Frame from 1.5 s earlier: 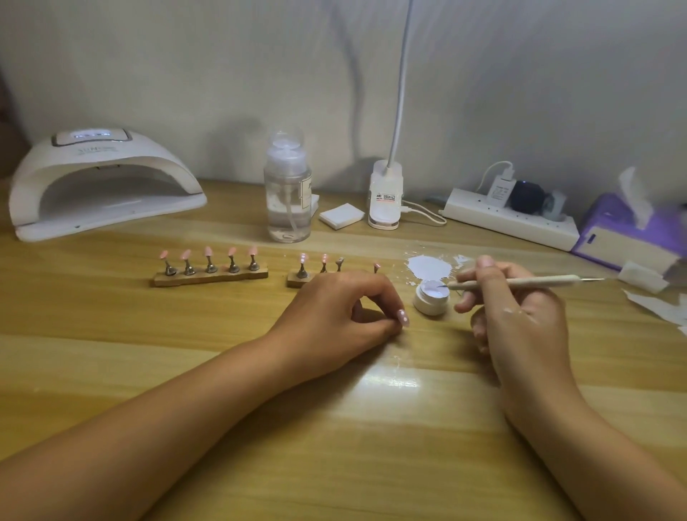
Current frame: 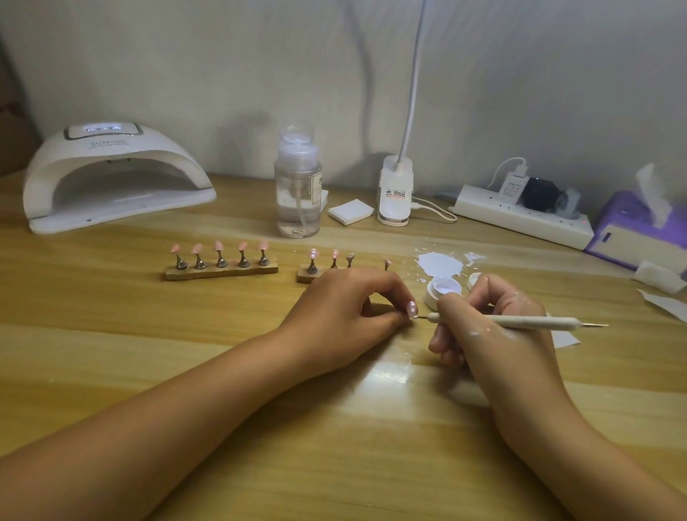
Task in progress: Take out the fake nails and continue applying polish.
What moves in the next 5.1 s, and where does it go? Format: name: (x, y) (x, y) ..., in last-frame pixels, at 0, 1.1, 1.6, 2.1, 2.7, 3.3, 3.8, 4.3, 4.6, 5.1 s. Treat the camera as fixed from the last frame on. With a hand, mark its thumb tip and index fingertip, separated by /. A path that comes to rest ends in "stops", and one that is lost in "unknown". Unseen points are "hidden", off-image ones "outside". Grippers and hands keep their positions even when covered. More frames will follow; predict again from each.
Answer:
white dotting tool: (511, 321) (508, 321) (508, 320) (509, 321) (523, 320) (512, 321) (509, 321) (510, 321) (510, 320) (541, 321)
right hand: (436, 298)/(462, 320) (434, 297)/(461, 318) (434, 296)/(460, 315) (434, 296)/(459, 316) (450, 294)/(467, 316) (435, 297)/(465, 322) (433, 300)/(461, 319) (435, 297)/(465, 318) (437, 295)/(463, 318) (465, 283)/(491, 309)

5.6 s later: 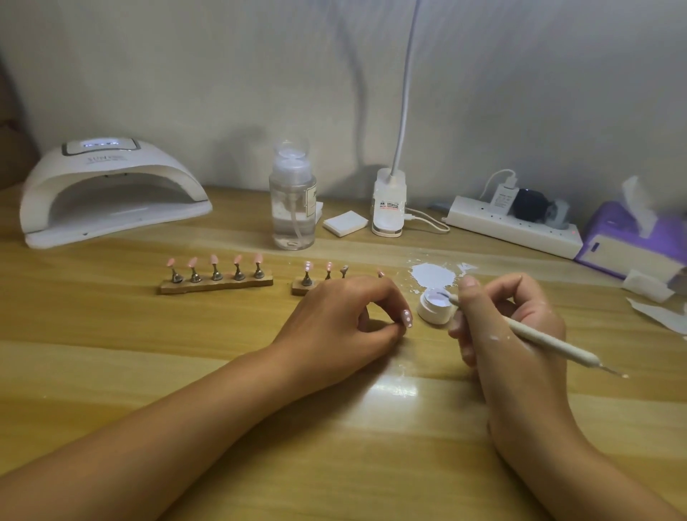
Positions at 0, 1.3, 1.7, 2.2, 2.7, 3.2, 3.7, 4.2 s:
white dotting tool: (528, 333) (472, 333) (474, 327) (466, 330) (475, 330) (482, 329) (469, 333) (471, 348)
white-dotted pink fake nail on metal stand: (407, 318) (404, 303) (404, 306) (411, 302) (415, 297) (430, 296) (419, 302) (413, 304)
wooden nail stand strip: (311, 287) (311, 287) (311, 287) (311, 287) (311, 287) (311, 287) (343, 291) (376, 303)
left hand: (397, 328)/(409, 325) (404, 310)/(403, 306) (403, 312)/(401, 305) (408, 311)/(413, 299) (399, 305)/(417, 292) (396, 286)/(394, 239) (329, 284)/(337, 252) (363, 302)/(375, 286)
right hand: (460, 273)/(483, 307) (411, 315)/(436, 274) (414, 315)/(438, 276) (405, 316)/(437, 275) (409, 310)/(446, 271) (416, 314)/(458, 274) (405, 322)/(446, 280) (400, 323)/(455, 285)

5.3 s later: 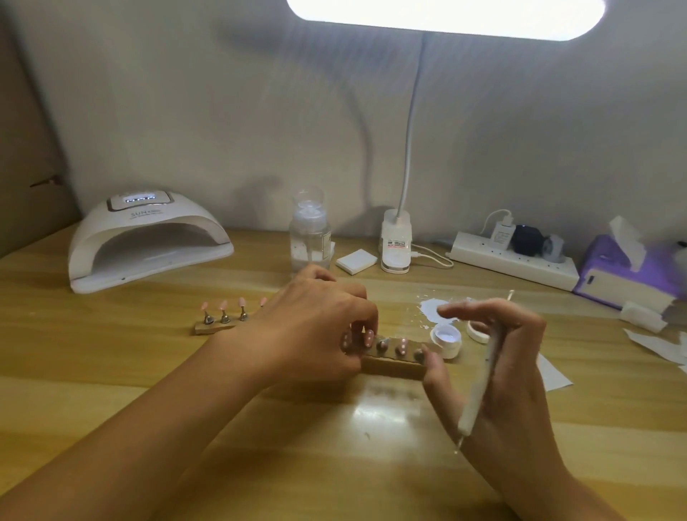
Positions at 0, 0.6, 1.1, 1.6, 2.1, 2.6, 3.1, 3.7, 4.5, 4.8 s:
white dotting tool: (484, 374) (502, 384) (484, 384) (485, 383) (486, 382) (514, 386) (476, 372) (481, 386) (478, 389) (493, 382)
white-dotted pink fake nail on metal stand: (401, 348) (397, 353) (399, 353) (399, 353) (399, 352) (398, 354) (398, 351) (398, 342) (372, 312) (372, 312)
small pink fake nail on metal stand: (421, 353) (416, 358) (415, 360) (415, 360) (416, 360) (417, 359) (418, 355) (437, 342) (427, 343) (442, 332)
wooden nail stand strip: (384, 352) (382, 356) (381, 358) (380, 358) (380, 358) (380, 359) (381, 356) (379, 349) (355, 329) (330, 328)
left hand: (370, 352)/(380, 330) (363, 353)/(374, 339) (363, 354)/(373, 343) (363, 352)/(372, 345) (364, 354)/(374, 346) (362, 353)/(373, 344) (365, 352)/(377, 337) (364, 350)/(375, 330) (343, 321)/(354, 284) (430, 349)/(451, 322)
right hand: (425, 359)/(468, 314) (429, 341)/(443, 360) (415, 343)/(435, 367) (416, 342)/(434, 367) (420, 340)/(438, 366) (442, 332)/(458, 354) (435, 356)/(436, 337) (424, 353)/(434, 357) (419, 353)/(424, 355) (432, 347)/(435, 346)

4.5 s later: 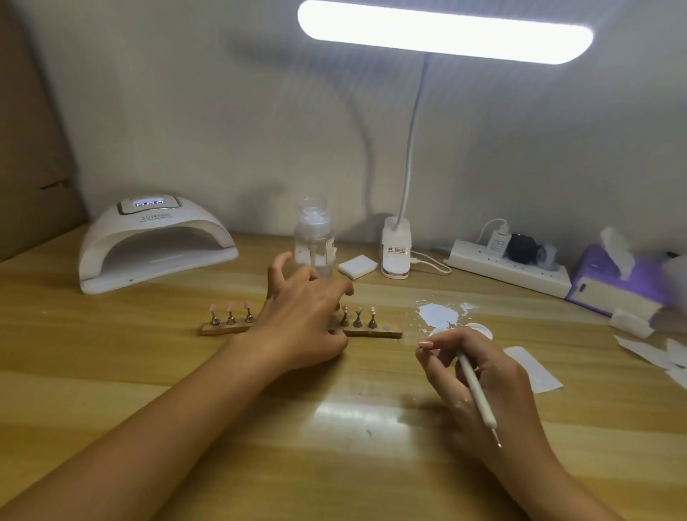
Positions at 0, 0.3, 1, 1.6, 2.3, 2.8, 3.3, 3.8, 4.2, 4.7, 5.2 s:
white dotting tool: (474, 389) (489, 383) (542, 360) (510, 343) (498, 343) (504, 361) (503, 365) (502, 364) (500, 364) (502, 365) (517, 364)
small pink fake nail on metal stand: (426, 345) (440, 334) (411, 327) (421, 352) (424, 361) stops
wooden nail stand strip: (357, 331) (338, 331) stops
left hand: (346, 324)/(356, 288) (430, 350)/(449, 325) (411, 334)/(419, 332) (421, 354)/(431, 347) (422, 369)/(425, 362) (421, 374)/(423, 365) (423, 372)/(422, 365) (421, 368)/(421, 362) (419, 366)/(420, 360) (421, 370)/(425, 366) (421, 371)/(425, 367)
right hand: (419, 355)/(424, 356) (431, 349)/(435, 348) (507, 297)/(505, 307) (472, 319)/(487, 339) (460, 317)/(477, 341) (444, 328)/(456, 339) (443, 338)/(466, 359) (443, 331)/(460, 351) (442, 329)/(458, 352) (443, 341)/(461, 357) (455, 326)/(471, 342)

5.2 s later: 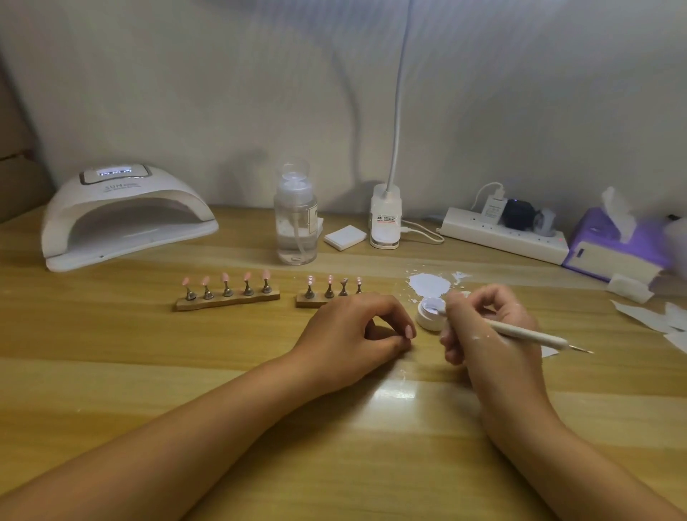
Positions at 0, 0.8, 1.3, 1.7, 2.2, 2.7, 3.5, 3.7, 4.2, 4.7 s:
white dotting tool: (510, 331) (487, 296) (501, 297) (503, 328) (495, 330) (491, 331) (493, 331) (508, 330) (493, 331) (494, 331)
right hand: (444, 293)/(461, 309) (450, 285)/(441, 299) (458, 279)/(452, 288) (437, 301)/(455, 317) (431, 307)/(455, 326) (427, 311)/(447, 328) (431, 310)/(448, 327) (444, 312)/(463, 331) (428, 311)/(451, 331) (429, 312)/(452, 332)

